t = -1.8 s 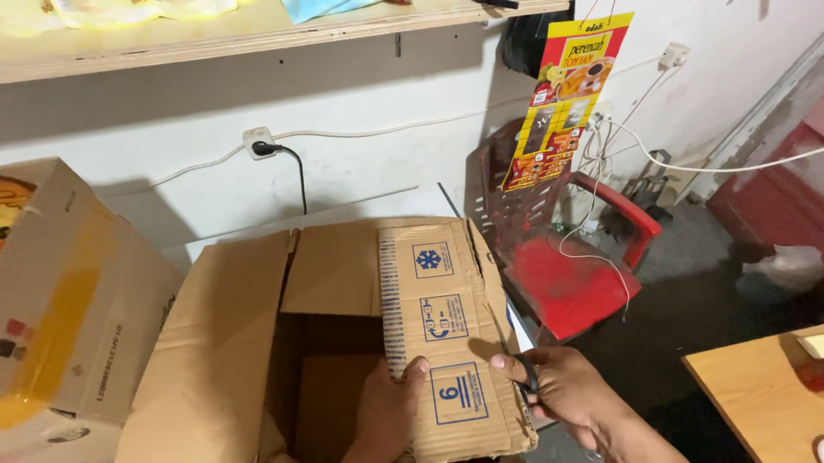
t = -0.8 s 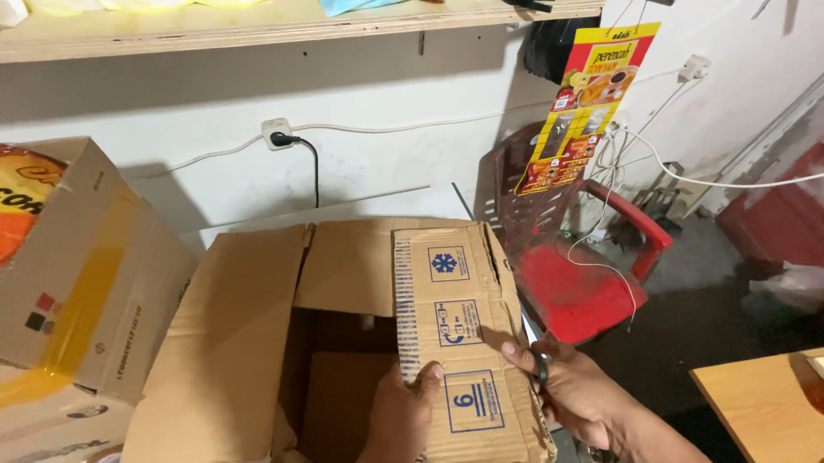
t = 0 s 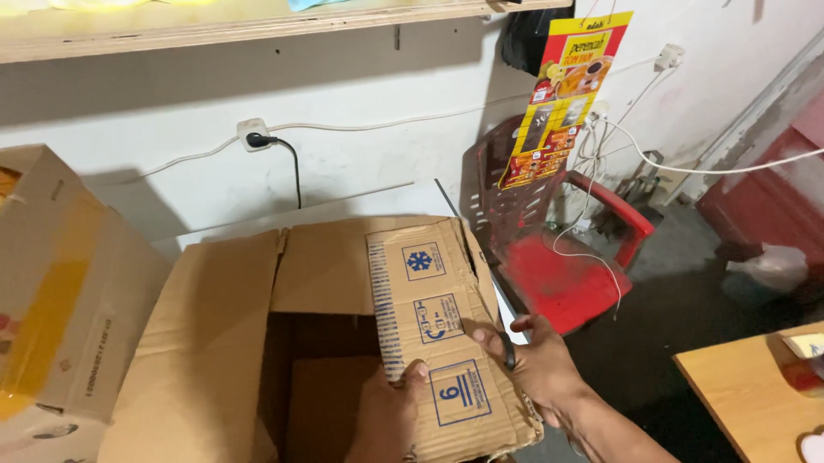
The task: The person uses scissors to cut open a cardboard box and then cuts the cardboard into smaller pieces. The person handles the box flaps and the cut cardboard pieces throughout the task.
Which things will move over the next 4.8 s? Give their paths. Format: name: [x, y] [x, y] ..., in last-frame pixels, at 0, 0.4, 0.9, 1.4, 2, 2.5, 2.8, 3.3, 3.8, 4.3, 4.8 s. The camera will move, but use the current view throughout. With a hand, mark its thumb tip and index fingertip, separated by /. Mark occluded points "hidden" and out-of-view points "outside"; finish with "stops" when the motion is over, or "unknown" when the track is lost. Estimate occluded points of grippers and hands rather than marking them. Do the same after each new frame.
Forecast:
black-handled scissors: [505, 342] [495, 326] [486, 310] [491, 305] [367, 281] [89, 174] outside outside outside [25, 238] [35, 243]
cardboard flap with snowflake print: [440, 328] [439, 330] [436, 328] [437, 324] [207, 257] outside outside outside outside outside outside
left hand: [423, 366]/[424, 362] [423, 369]/[423, 363] [420, 370]/[423, 364] [413, 372]/[414, 358] [197, 329]/[208, 316] outside outside outside outside outside outside
right hand: [474, 327]/[510, 329] [469, 319]/[498, 321] [462, 303]/[495, 308] [462, 297]/[480, 308] [333, 304]/[353, 285] [25, 192]/[63, 178] outside outside outside outside/[30, 249] outside/[47, 235]

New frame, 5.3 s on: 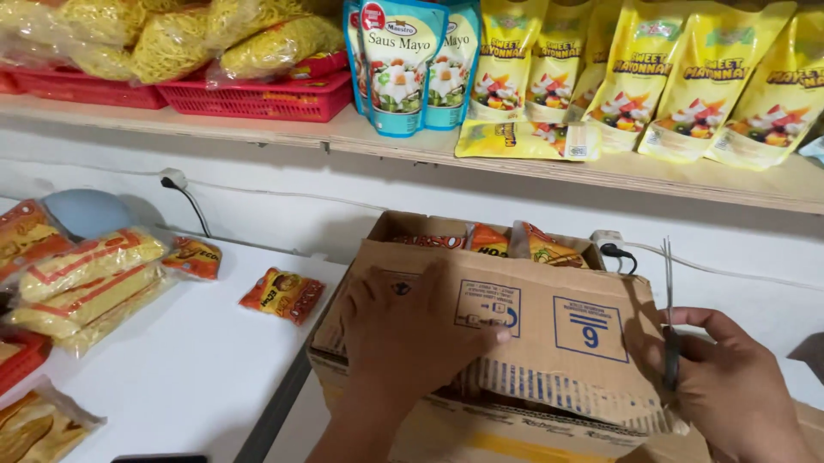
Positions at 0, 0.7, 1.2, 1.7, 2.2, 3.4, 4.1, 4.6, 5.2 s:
black-handled scissors: [669, 332] [667, 342] [604, 282] [505, 305] [496, 303] [606, 303] [630, 297] [662, 326] [641, 310]
cardboard flap with snowflake print: [489, 328] [483, 321] [476, 320] [477, 327] [475, 325] [469, 330] [453, 331] stops
left hand: [498, 341]/[432, 257] [442, 295]/[390, 250] [467, 299]/[396, 261] [462, 295]/[402, 246] [457, 283]/[384, 243] [480, 308]/[472, 256] [574, 351]/[539, 260] [561, 360]/[540, 271] [574, 273]/[571, 259]
right hand: [642, 334]/[661, 321] [640, 347]/[651, 328] [606, 304]/[619, 239] [477, 345]/[488, 261] [469, 341]/[477, 261] [567, 327]/[588, 274] [601, 295]/[619, 259] [646, 319]/[623, 318] [612, 326]/[620, 308]

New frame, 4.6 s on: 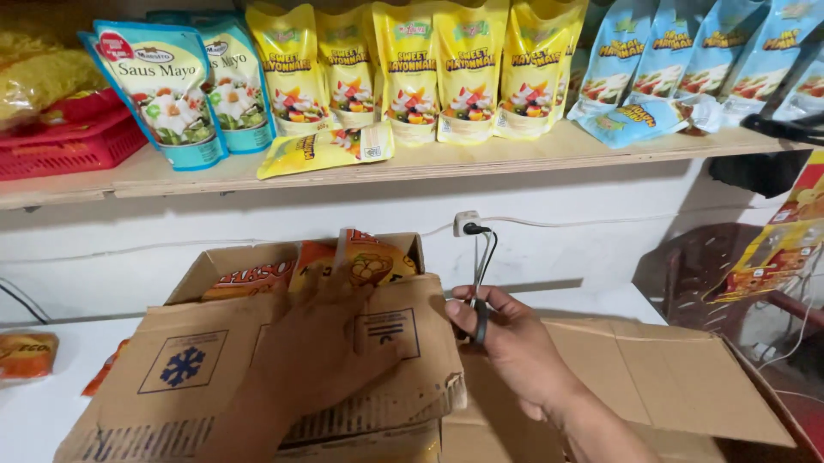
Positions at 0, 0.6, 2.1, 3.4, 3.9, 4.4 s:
black-handled scissors: [478, 300] [464, 289] [483, 300] [487, 445] [470, 439] [469, 435]
cardboard flap with snowflake print: [283, 367] [294, 359] [318, 349] [288, 352] stops
left hand: [397, 357]/[372, 273] [408, 267]/[409, 253] [244, 324]/[154, 330] [429, 356]/[412, 271] [434, 359]/[413, 274] [434, 360]/[410, 279]
right hand: [457, 298]/[452, 300] [438, 311]/[450, 291] [463, 317]/[466, 308] [465, 445]/[472, 456] [440, 444]/[451, 458] [443, 438]/[447, 444]

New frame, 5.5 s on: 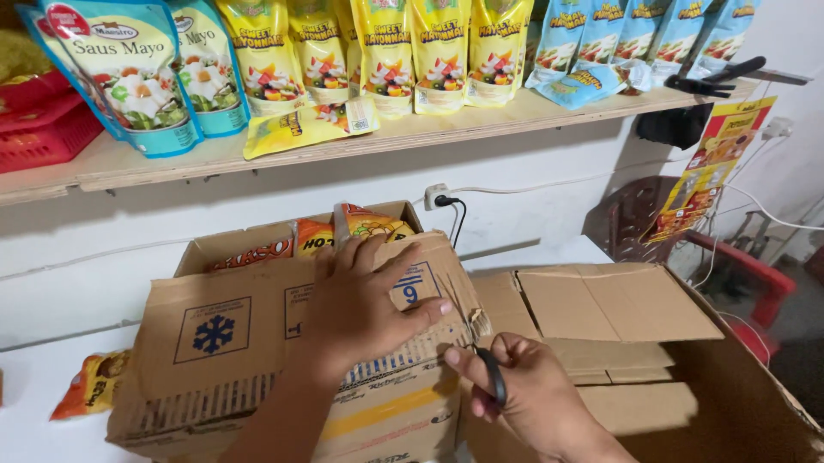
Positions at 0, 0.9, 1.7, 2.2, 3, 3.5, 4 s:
black-handled scissors: [476, 349] [468, 327] [466, 315] [480, 318] [547, 368] [539, 369] [538, 373]
cardboard flap with snowflake print: [306, 334] [307, 331] [309, 334] [302, 342] [418, 370] [427, 384] [427, 401]
left hand: [444, 311]/[412, 249] [440, 310]/[413, 250] [427, 313]/[414, 254] [432, 306]/[406, 237] [488, 301]/[452, 287] [501, 330]/[481, 316] [513, 360]/[494, 337]
right hand: [452, 350]/[492, 374] [436, 314]/[478, 316] [432, 298]/[477, 302] [442, 316]/[462, 324] [517, 380]/[502, 329] [517, 384]/[509, 354] [514, 394]/[499, 359]

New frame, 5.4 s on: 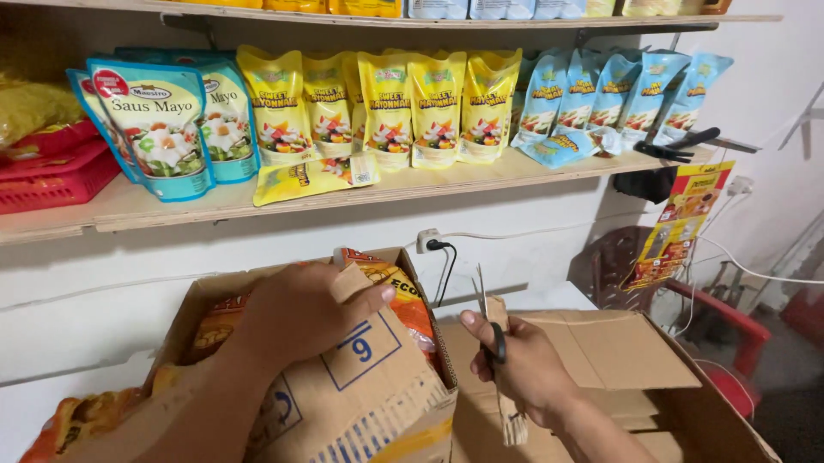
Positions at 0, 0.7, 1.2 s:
black-handled scissors: [491, 324] outside [581, 389]
cardboard flap with snowflake print: [264, 412] [253, 356] [273, 361]
narrow cardboard strip: [505, 373] outside hidden
left hand: [387, 302]/[359, 304] [349, 231]/[323, 220] [495, 296]/[476, 295]
right hand: [470, 317]/[480, 340] outside/[481, 427] [560, 394]/[556, 388]

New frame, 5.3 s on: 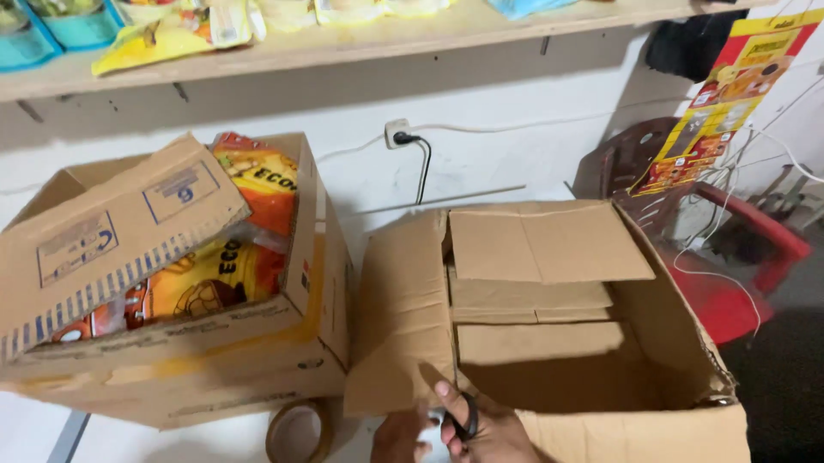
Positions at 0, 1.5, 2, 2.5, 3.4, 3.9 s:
black-handled scissors: [458, 412] [470, 390] [480, 387] [541, 362] [717, 191] [760, 293]
empty brown cardboard box: hidden [531, 313] [538, 308] [546, 302] [593, 297] [502, 276]
right hand: [440, 386]/[434, 392] [454, 404]/[450, 371] [467, 374]/[453, 386] [526, 375]/[531, 368] [696, 131]/[585, 156] [716, 264]/[639, 248]

